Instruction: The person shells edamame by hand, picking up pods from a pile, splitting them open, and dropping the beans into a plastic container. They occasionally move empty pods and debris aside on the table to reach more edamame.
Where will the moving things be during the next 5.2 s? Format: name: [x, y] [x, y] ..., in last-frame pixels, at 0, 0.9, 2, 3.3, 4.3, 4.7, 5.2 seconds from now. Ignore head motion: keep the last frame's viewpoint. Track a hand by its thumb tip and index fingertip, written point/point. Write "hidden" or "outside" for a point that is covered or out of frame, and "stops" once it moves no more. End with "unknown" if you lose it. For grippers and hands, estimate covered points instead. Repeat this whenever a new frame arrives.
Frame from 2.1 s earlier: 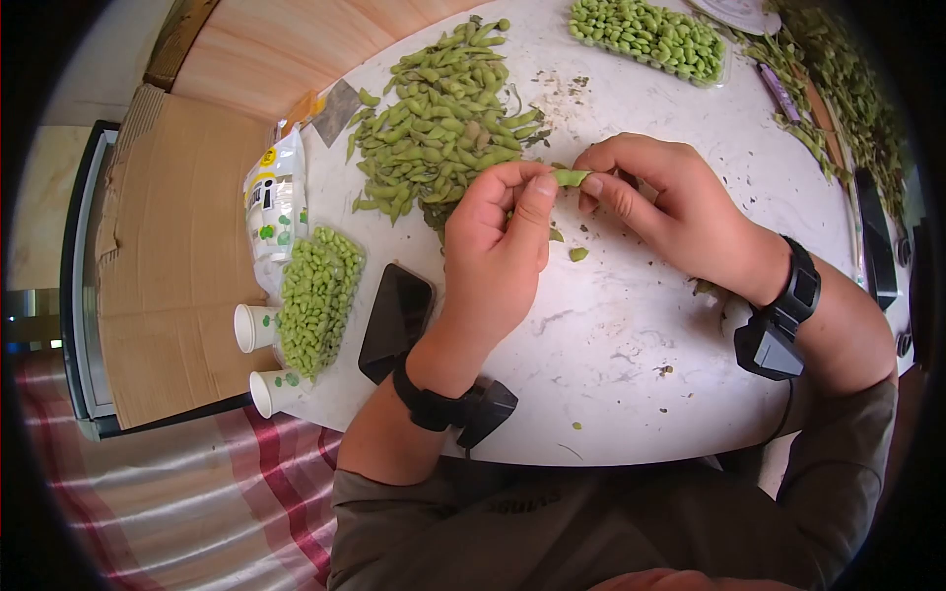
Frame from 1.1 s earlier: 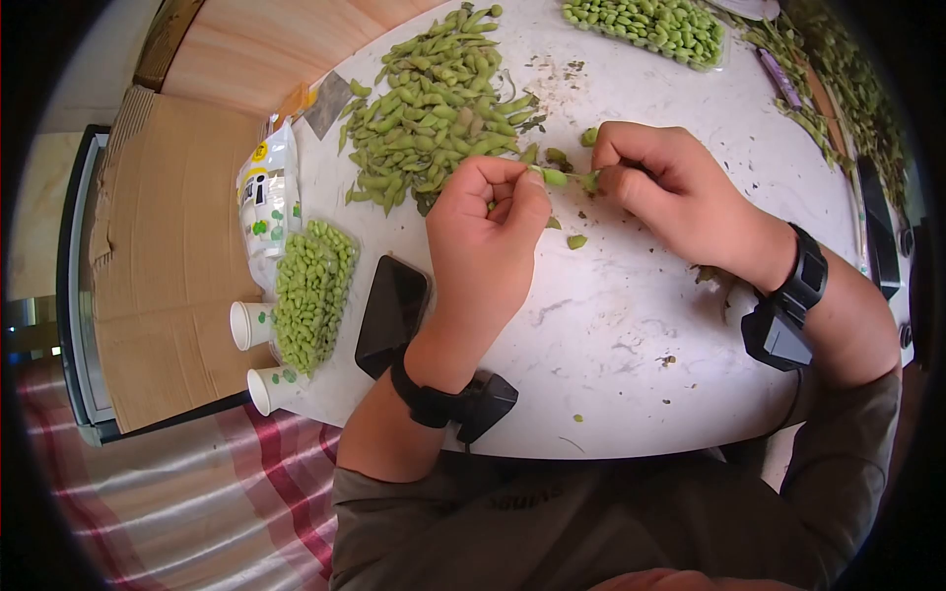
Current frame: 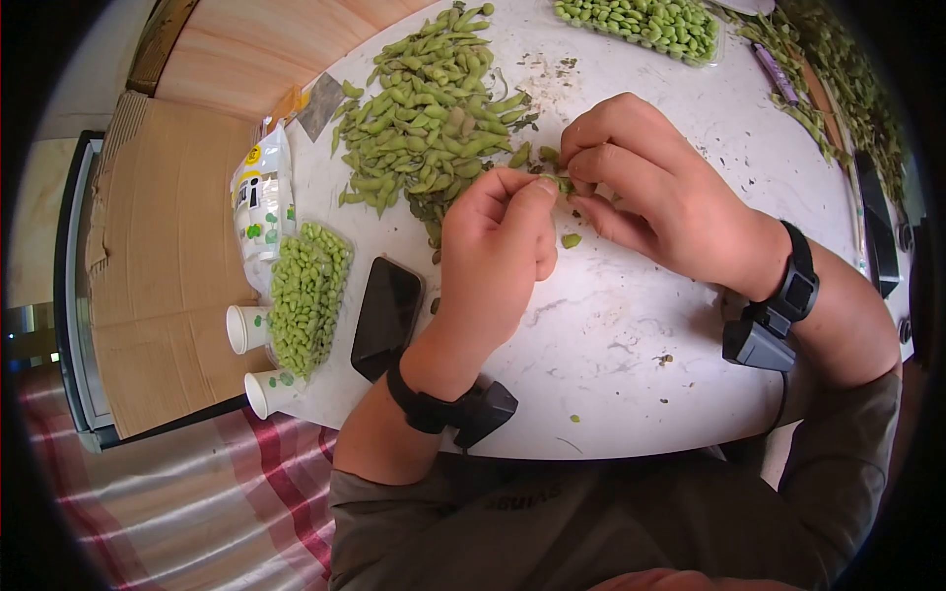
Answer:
green edamame pod: hidden hidden hidden hidden [544, 181] [553, 169] [567, 126]
left hand: [543, 180]/[537, 204] [549, 190]/[545, 207] [540, 183]/[537, 184] [479, 163]/[511, 144] [550, 194]/[530, 198] [534, 191]/[521, 189] [558, 195]/[566, 187]
right hand: [587, 198]/[582, 175] [600, 202]/[582, 173] [587, 181]/[586, 157] [492, 114]/[493, 97] [566, 182]/[572, 188] [577, 155]/[565, 167] [597, 123]/[569, 128]

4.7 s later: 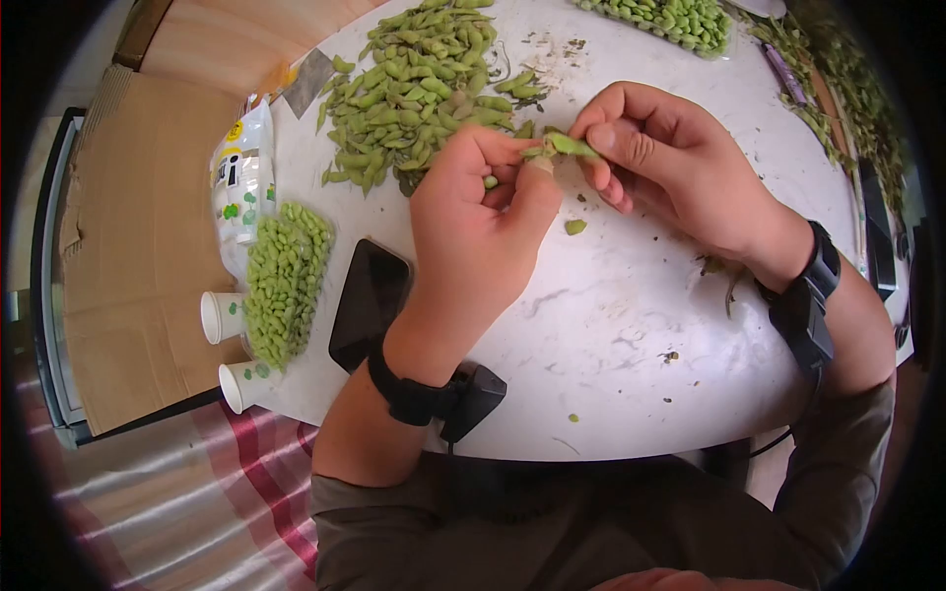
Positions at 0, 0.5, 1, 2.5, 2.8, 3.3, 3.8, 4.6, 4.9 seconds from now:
green edamame pod: [566, 145] [584, 99] [574, 129] [569, 143] [567, 150] [581, 140] [577, 176] [595, 151] [603, 135]
left hand: [543, 168]/[529, 165] [567, 176]/[575, 168] [549, 153]/[535, 128] [547, 136]/[553, 141] [546, 133]/[547, 128] [569, 169]/[558, 155] [566, 190]/[550, 178] [483, 129]/[490, 130] [534, 146]/[547, 128]
right hand: [595, 130]/[579, 144] [617, 98]/[585, 102] [604, 138]/[575, 126] [588, 160]/[584, 138] [584, 167]/[586, 166] [595, 154]/[596, 173] [591, 198]/[593, 195] [619, 151]/[614, 152] [629, 131]/[617, 145]

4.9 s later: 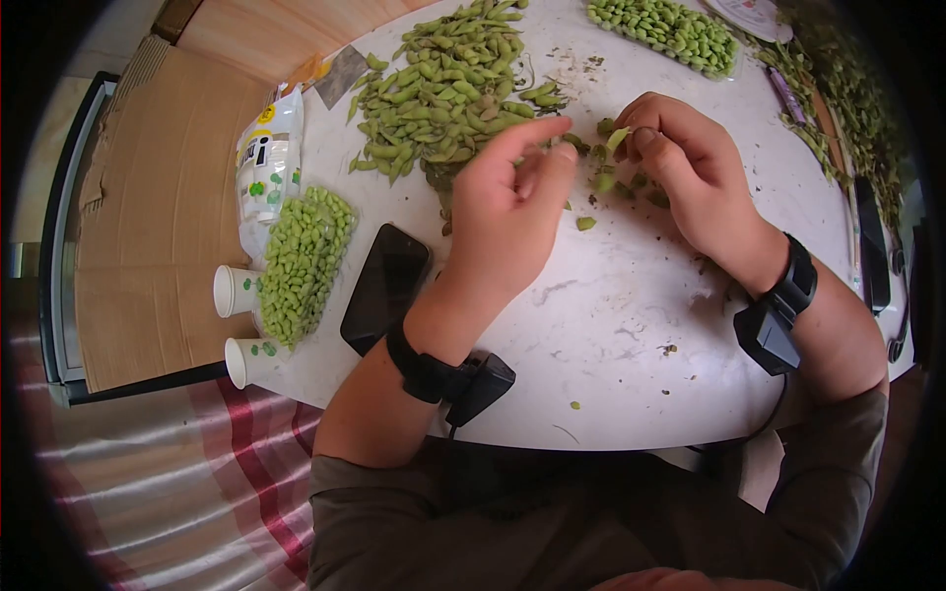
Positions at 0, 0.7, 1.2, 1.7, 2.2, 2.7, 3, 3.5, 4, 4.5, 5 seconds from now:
green edamame pod: [615, 139] [633, 125] [624, 128] [607, 150] hidden hidden hidden hidden hidden hidden hidden
green edamame pod: [603, 180] [603, 180] [589, 141] [572, 122] [528, 114] [591, 148] [604, 154] [608, 161] [616, 150] [619, 164] [592, 146]
left hand: [555, 145]/[566, 132] [612, 194]/[602, 167] [586, 158]/[578, 159] [563, 136]/[573, 136] [533, 127]/[538, 123] [579, 169]/[569, 153] [590, 180]/[581, 166] [596, 186]/[584, 170] [601, 172]/[593, 158] [595, 171]/[596, 161] [575, 150]/[586, 145]
right hand: [637, 136]/[627, 149] [653, 126]/[633, 140] [644, 134]/[616, 128] [639, 157]/[614, 147] [624, 148]/[625, 137] [607, 162]/[602, 153] [617, 162]/[612, 153] [617, 170]/[615, 155] [618, 156]/[611, 154] [625, 168]/[629, 170] [605, 172]/[614, 157]

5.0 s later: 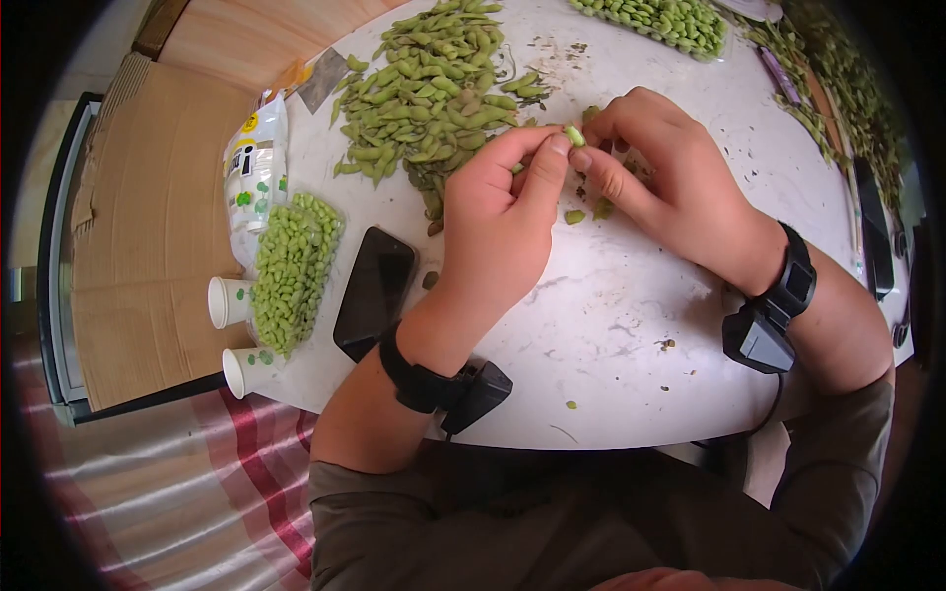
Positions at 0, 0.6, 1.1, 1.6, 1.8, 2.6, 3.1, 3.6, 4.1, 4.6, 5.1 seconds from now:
green edamame pod: hidden hidden hidden [513, 84] [534, 100] [537, 133] [540, 146] [548, 150] [555, 124] [541, 148] [578, 128]
left hand: [557, 141]/[569, 136] [540, 141]/[567, 150] [384, 130]/[390, 137] [435, 115]/[452, 86] [519, 126]/[528, 114] [551, 152]/[537, 153] [559, 159]/[547, 169] [540, 146]/[543, 167] [527, 129]/[529, 129] [476, 128]/[498, 136] [547, 128]/[555, 130]
right hand: [590, 163]/[599, 147] [612, 160]/[614, 160] [583, 143]/[562, 119] [527, 105]/[531, 88] [548, 121]/[555, 104] [574, 181]/[563, 147] [583, 189]/[560, 145] [561, 173]/[540, 137] [561, 143]/[569, 145] [571, 143]/[565, 125] [575, 138]/[576, 121]

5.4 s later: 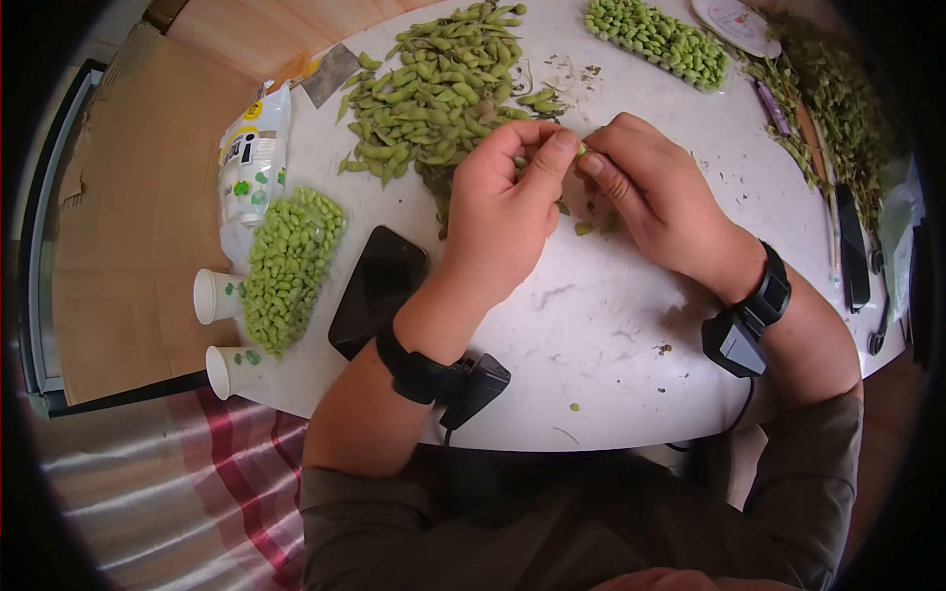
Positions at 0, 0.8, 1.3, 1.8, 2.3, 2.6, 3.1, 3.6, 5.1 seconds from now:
green edamame pod: [581, 149] [565, 135] [585, 152] [568, 160] [579, 156] [584, 155] [589, 143] hidden hidden
left hand: [566, 142]/[570, 146] [541, 128]/[567, 143] [574, 145]/[582, 165] [540, 130]/[553, 143] [560, 137]/[576, 156] [560, 139]/[570, 154] [584, 155]/[575, 152] [502, 132]/[514, 146] [539, 132]/[564, 159]
right hand: [587, 171]/[588, 161] [606, 162]/[603, 127] [602, 173]/[606, 146] [597, 206]/[584, 184] [596, 201]/[597, 166] [602, 167]/[611, 151] [596, 166]/[600, 154] [619, 134]/[617, 126] unknown

